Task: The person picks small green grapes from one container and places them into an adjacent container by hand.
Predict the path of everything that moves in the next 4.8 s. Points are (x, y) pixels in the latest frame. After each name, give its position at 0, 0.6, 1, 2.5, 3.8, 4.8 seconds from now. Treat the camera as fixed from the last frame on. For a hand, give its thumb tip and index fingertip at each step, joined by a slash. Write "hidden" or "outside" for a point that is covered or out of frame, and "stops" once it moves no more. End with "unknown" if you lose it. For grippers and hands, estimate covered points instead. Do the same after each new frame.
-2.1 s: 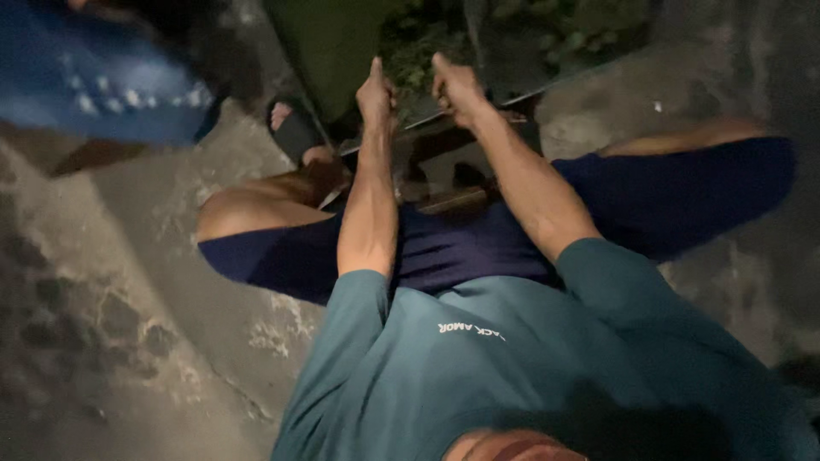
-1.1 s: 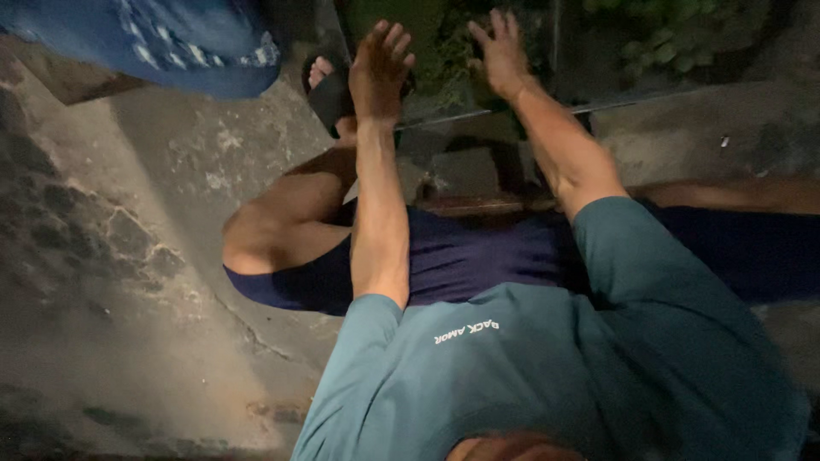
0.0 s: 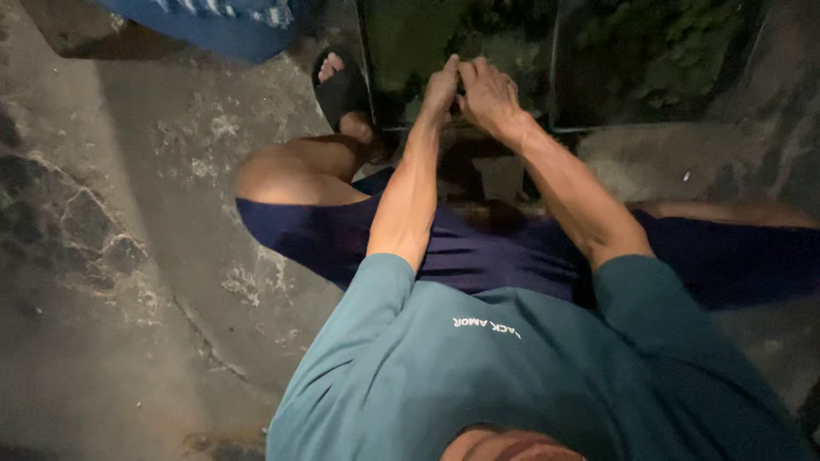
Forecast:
left hand: (457, 55)/(466, 68) (461, 51)/(468, 54) (428, 48)/(431, 50) (461, 26)/(465, 38) (432, 32)/(436, 62) (427, 37)/(442, 47)
right hand: (463, 96)/(464, 70) (512, 87)/(506, 66) (510, 60)/(518, 74) (509, 21)/(505, 26) (521, 28)/(507, 51) (515, 38)/(499, 41)

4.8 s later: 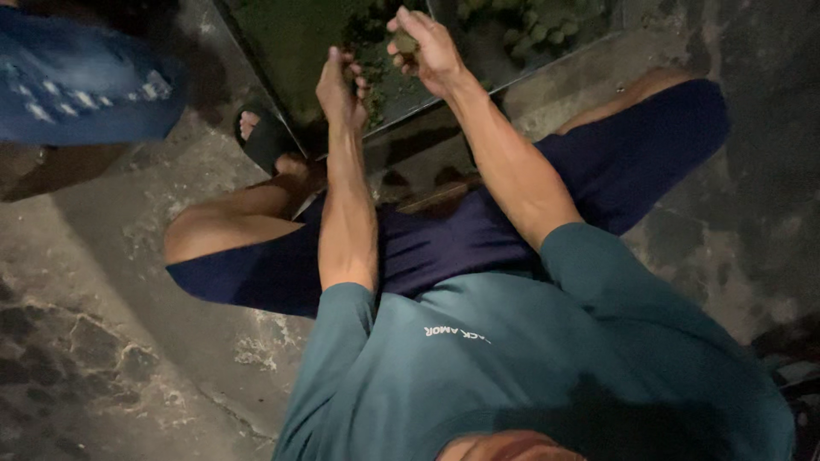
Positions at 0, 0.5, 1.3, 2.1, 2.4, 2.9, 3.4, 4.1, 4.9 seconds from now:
small green ball: (350, 77) (359, 73) hidden (375, 68) hidden hidden hidden hidden hidden
small green ball: (405, 42) (400, 54) hidden (425, 57) hidden hidden hidden hidden hidden
left hand: (331, 53)/(350, 58) (337, 58)/(355, 56) (329, 59)/(343, 83) (358, 50)/(374, 52) (368, 62)/(379, 86) (422, 29)/(438, 9) (282, 104)/(289, 88) (363, 90)/(374, 93) (302, 107)/(324, 119)
right hand: (407, 27)/(395, 34) (395, 38)/(390, 46) (401, 43)/(398, 68) (421, 28)/(422, 51) (452, 45)/(447, 65) (453, 36)/(451, 6) (385, 99)/(391, 98) (396, 105)/(397, 88) (386, 121)/(379, 115)

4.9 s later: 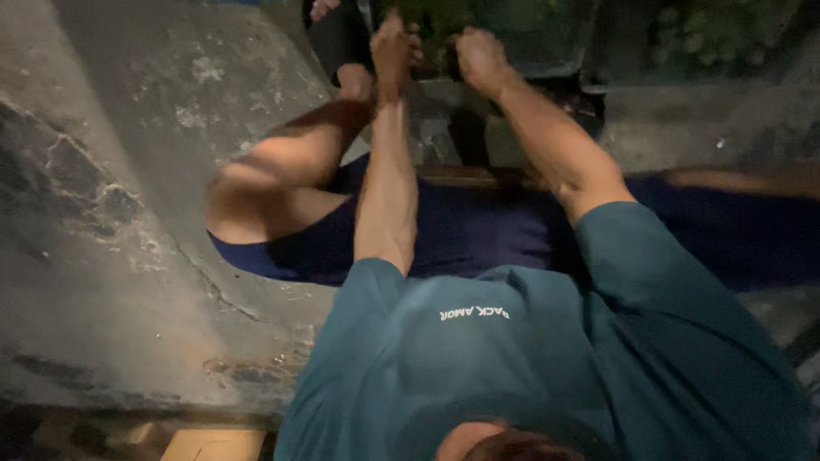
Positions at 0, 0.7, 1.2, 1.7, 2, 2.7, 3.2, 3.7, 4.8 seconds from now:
small green ball: hidden hidden (459, 1) (459, 6) (456, 13) (449, 25) outside hidden outside
small green ball: hidden (538, 12) (570, 5) outside outside outside outside hidden outside
left hand: (392, 12)/(412, 37) outside/(460, 32) outside outside outside/(429, 21) outside/(452, 12) outside outside outside
right hand: (467, 57)/(462, 46) outside/(539, 10) outside (551, 5)/outside (535, 24)/(535, 14) outside outside (525, 1)/(530, 8) outside

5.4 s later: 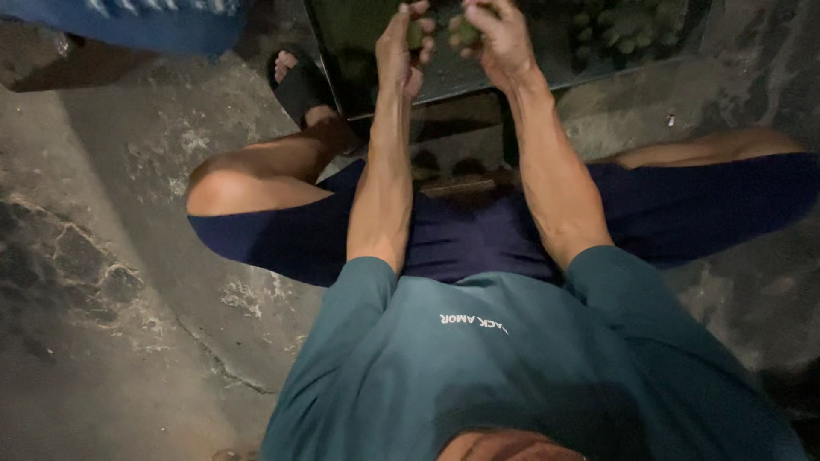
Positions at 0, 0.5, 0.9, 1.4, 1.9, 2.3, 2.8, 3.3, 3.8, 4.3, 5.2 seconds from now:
small green ball: hidden hidden hidden hidden hidden hidden hidden hidden hidden (475, 8) (458, 12)
left hand: (400, 14)/(420, 14) (410, 15)/(430, 25) outside/(425, 31) outside/(421, 25) outside/(434, 22) outside (290, 34)/(293, 0) (377, 36)/(380, 30) (421, 8)/(432, 44) (420, 13)/(416, 49) (414, 22)/(422, 43)
right hand: (485, 13)/(469, 13) (479, 15)/(474, 30) outside/(493, 34) outside/(486, 22) outside/(496, 22) outside (415, 72)/(409, 47) (446, 59)/(445, 44) (438, 49)/(435, 20) (456, 18)/(469, 26) (445, 24)/(447, 14)

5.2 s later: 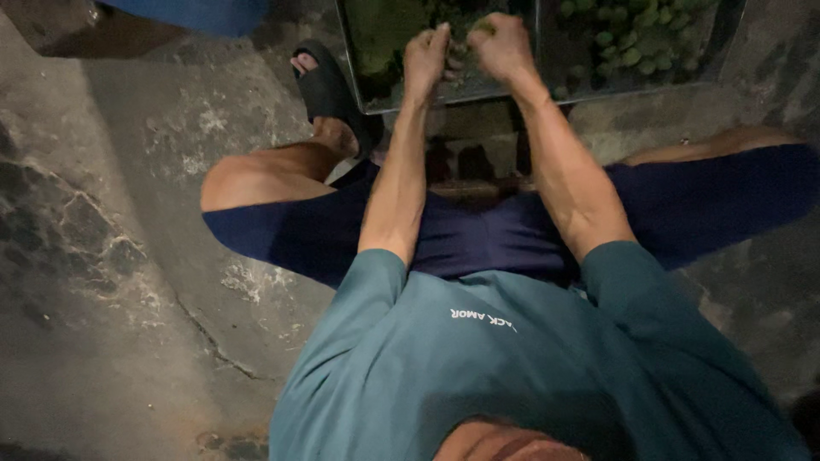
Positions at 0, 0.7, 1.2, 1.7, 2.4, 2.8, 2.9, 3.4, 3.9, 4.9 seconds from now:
small green ball: hidden hidden (419, 46) (439, 42) (446, 50) (444, 41) (442, 40) (430, 37) (443, 34) hidden
small green ball: (484, 27) (500, 35) (512, 42) (492, 38) (476, 31) (490, 26) (493, 24) (510, 18) (504, 23) hidden
left hand: (442, 32)/(448, 53) (424, 29)/(437, 48) (406, 25)/(425, 22) (419, 23)/(437, 37) (427, 19)/(452, 25) (428, 15)/(447, 23) (425, 16)/(442, 29) (417, 18)/(434, 12) (426, 11)/(440, 25) (420, 17)/(433, 38)
right hand: (471, 37)/(473, 28) (496, 25)/(490, 28) (503, 22)/(500, 12) (505, 13)/(497, 18) (468, 33)/(466, 27) (481, 31)/(476, 34) (500, 22)/(493, 23) (531, 5)/outside outside/(514, 14) (518, 4)/(510, 40)

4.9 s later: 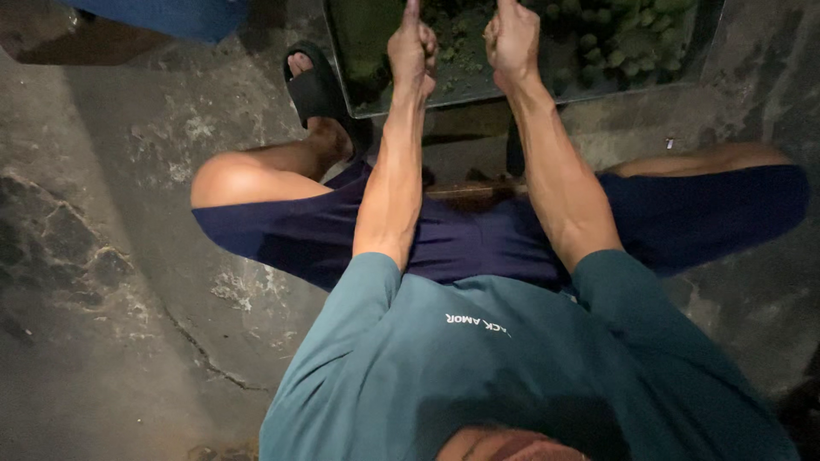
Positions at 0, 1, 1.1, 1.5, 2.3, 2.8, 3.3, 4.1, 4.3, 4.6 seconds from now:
small green ball: hidden hidden hidden (495, 41) (476, 49) hidden hidden hidden hidden hidden
left hand: (407, 13)/(421, 34) (394, 5)/(413, 28) (401, 5)/(417, 25) (392, 12)/(417, 24) (403, 10)/(424, 24) (492, 19)/(503, 12) (389, 6)/outside (346, 70)/(357, 59) (364, 67)/(374, 58) (407, 54)/(412, 60)
right hand: outside/(499, 36) outside/(492, 34) (487, 2)/(486, 35) (502, 5)/(491, 32) (485, 20)/(478, 33) (562, 20)/(562, 17) (449, 39)/(456, 24) (464, 89)/(466, 97) (461, 94)/(457, 88) (436, 80)/(440, 57)

